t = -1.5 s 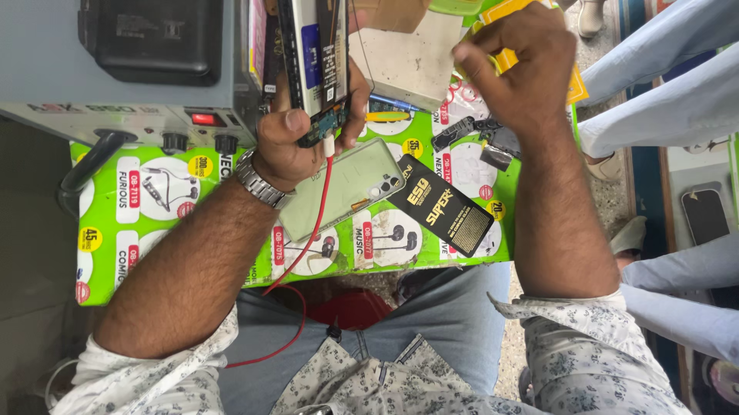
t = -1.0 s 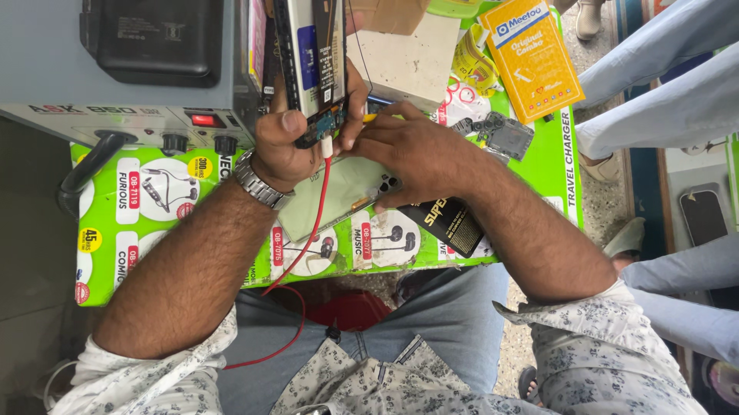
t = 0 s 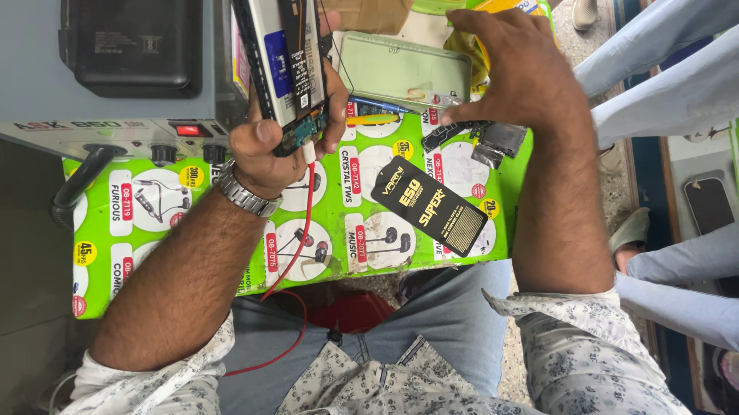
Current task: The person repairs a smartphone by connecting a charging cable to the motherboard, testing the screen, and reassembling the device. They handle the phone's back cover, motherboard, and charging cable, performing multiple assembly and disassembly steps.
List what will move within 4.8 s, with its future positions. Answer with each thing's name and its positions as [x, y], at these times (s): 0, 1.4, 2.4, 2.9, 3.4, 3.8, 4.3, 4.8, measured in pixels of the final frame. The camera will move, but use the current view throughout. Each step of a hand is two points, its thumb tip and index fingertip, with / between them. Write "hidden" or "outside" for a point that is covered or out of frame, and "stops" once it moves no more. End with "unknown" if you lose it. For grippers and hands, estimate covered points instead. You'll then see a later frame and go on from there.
opened smartphone: [283, 63] [394, 90] [378, 89] [349, 79] [366, 81] [367, 80] [365, 81] [391, 64]
red charging cable: [281, 277] [272, 276] [288, 280] [296, 284] [297, 284] [297, 285] [297, 286] [284, 290]
left hand: [273, 125]/[327, 24] [325, 144]/[401, 137] [332, 115]/[397, 123] [325, 110]/[370, 102] [351, 140]/[380, 116] [349, 140]/[382, 102] [351, 135]/[381, 99] [387, 125]/[332, 34]
right hand: [449, 125]/[453, 24] [440, 80]/[444, 37] [427, 69]/[428, 11] [373, 144]/[392, 45] [374, 148]/[374, 93] [373, 149]/[372, 91] [369, 149]/[368, 89] [409, 110]/[428, 59]

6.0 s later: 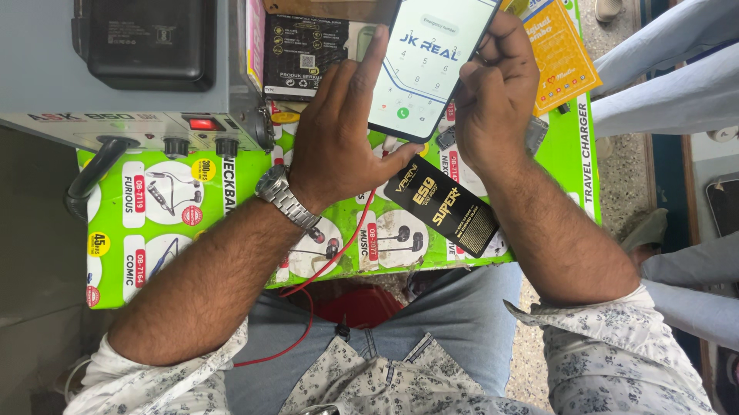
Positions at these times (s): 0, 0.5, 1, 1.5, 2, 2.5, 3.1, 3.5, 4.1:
opened smartphone: [431, 48] [430, 50] [431, 51] [432, 52] [468, 52] [515, 59] [552, 45] [546, 44] [503, 43]
red charging cable: [314, 277] [316, 276] [317, 277] [318, 277] [320, 277] [324, 277] [341, 284] stops
left hand: [416, 148]/[378, 30] [417, 148]/[377, 34] [418, 149]/[374, 36] [416, 152]/[379, 41] [427, 149]/[387, 56] [422, 132]/[415, 115] [430, 135]/[420, 129] [416, 129]/[418, 129] [424, 136]/[433, 134]
right hand: [472, 69]/[475, 15] [471, 75]/[472, 22] [470, 75]/[473, 24] [506, 62]/[446, 39] [540, 48]/[442, 22] [570, 91]/[510, 21] [615, 62]/[530, 10] [611, 60]/[528, 11] [571, 40]/[490, 3]

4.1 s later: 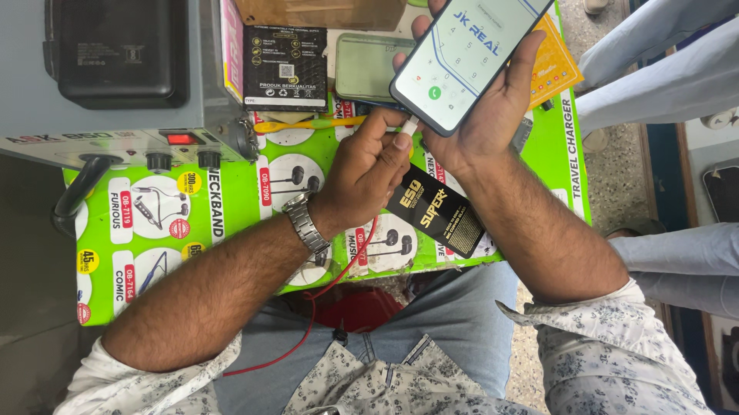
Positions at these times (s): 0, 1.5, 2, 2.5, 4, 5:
opened smartphone: [478, 40] [475, 56] [454, 65] [446, 66] [377, 65] [368, 65]
left hand: [406, 137]/[415, 135] [411, 159]/[366, 87] [428, 177]/[363, 66] [425, 172]/[360, 62] [366, 170]/[361, 51] [359, 176]/[372, 64]
right hand: [545, 34]/[462, 2] [553, 56]/[451, 24] [530, 67]/[422, 47] [520, 68]/[406, 58] [393, 129]/[397, 41] [377, 127]/[416, 27]

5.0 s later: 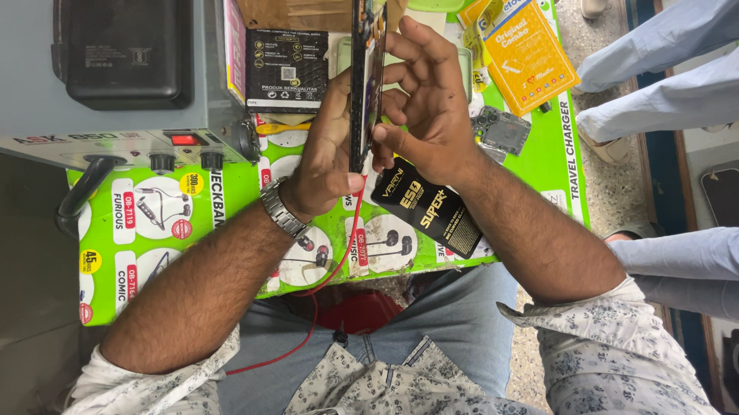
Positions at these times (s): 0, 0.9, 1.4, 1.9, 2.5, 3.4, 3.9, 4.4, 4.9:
opened smartphone: [367, 69] [405, 60] [423, 64] [424, 63] [423, 62] [424, 64] [427, 63] [399, 45] [397, 44]
red charging cable: [322, 285] [313, 289] [298, 296] stops
left hand: [359, 178]/[371, 68] [386, 180]/[367, 66] [388, 182]/[368, 74] [387, 183]/[367, 76] [388, 183]/[366, 76] [394, 182]/[359, 75] [394, 178]/[356, 76] [380, 141]/[323, 52] [388, 143]/[327, 60]
right hand: [376, 131]/[415, 32] [374, 131]/[386, 41] [373, 136]/[385, 44] [372, 134]/[385, 46] [372, 138]/[385, 49] [381, 144]/[380, 42] [391, 128]/[386, 42] [441, 105]/[404, 50] [434, 90]/[398, 52]

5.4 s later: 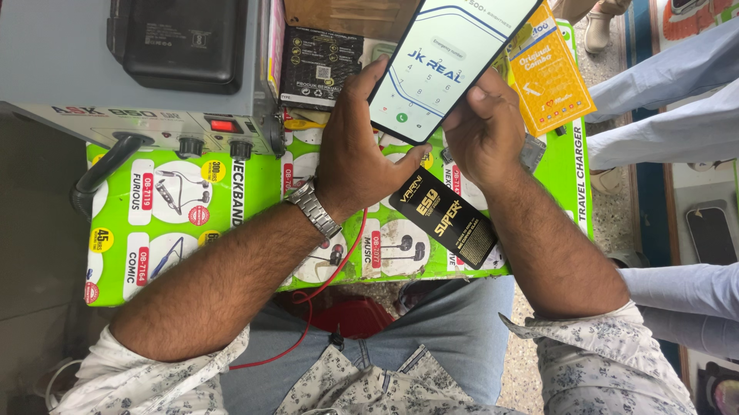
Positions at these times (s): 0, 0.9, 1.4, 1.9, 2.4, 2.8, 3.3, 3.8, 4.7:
opened smartphone: [442, 53] [309, 73] [277, 98] [267, 85] [328, 87] [331, 87] [316, 107] [336, 152] [367, 124]
red charging cable: [324, 286] [326, 284] [339, 288] [349, 290] [353, 286] stops
left hand: [423, 149]/[382, 61] [361, 145]/[330, 40] [357, 160]/[300, 50] [341, 158]/[300, 42] [367, 162]/[364, 55] [366, 163]/[367, 51] [383, 172]/[344, 60] [387, 160]/[354, 71] [395, 172]/[389, 90]
right hand: [483, 91]/[445, 59] [386, 171]/[391, 157] [380, 166]/[382, 160] [393, 151]/[390, 144] [391, 150]/[397, 132] [402, 138]/[406, 128] [396, 150]/[397, 136] [414, 145]/[396, 133] [402, 135]/[407, 127]

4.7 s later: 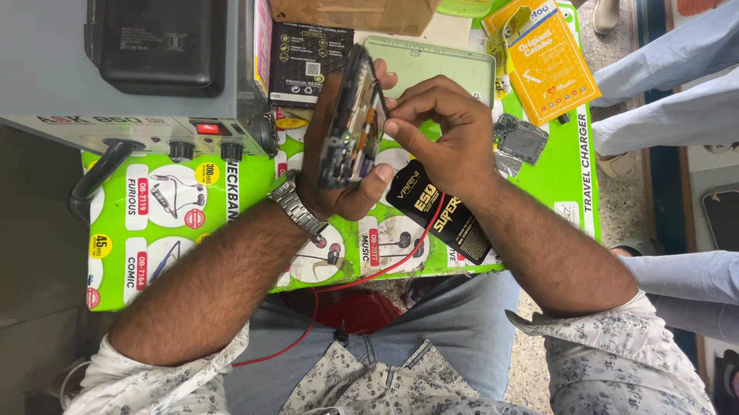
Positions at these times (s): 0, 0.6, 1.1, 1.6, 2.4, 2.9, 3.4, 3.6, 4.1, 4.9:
opened smartphone: [352, 119] [343, 110] [344, 106] [334, 96] [294, 127] [312, 177] [364, 200] [366, 198] [368, 199] [352, 182]
left hand: [385, 167]/[373, 82] [384, 164]/[363, 69] [383, 164]/[362, 72] [381, 163]/[376, 65] [363, 149]/[328, 48] [370, 157]/[339, 81] [398, 177]/[396, 116] [400, 176]/[398, 112] [402, 179]/[401, 114] [389, 163]/[386, 100]
right hand: [392, 127]/[397, 119] [382, 140]/[398, 106] [395, 123]/[397, 109] [409, 104]/[413, 106] [422, 132]/[382, 120] [415, 138]/[380, 125] [394, 140]/[390, 132] [395, 138]/[392, 133] [395, 137]/[393, 132] [389, 131]/[383, 123]

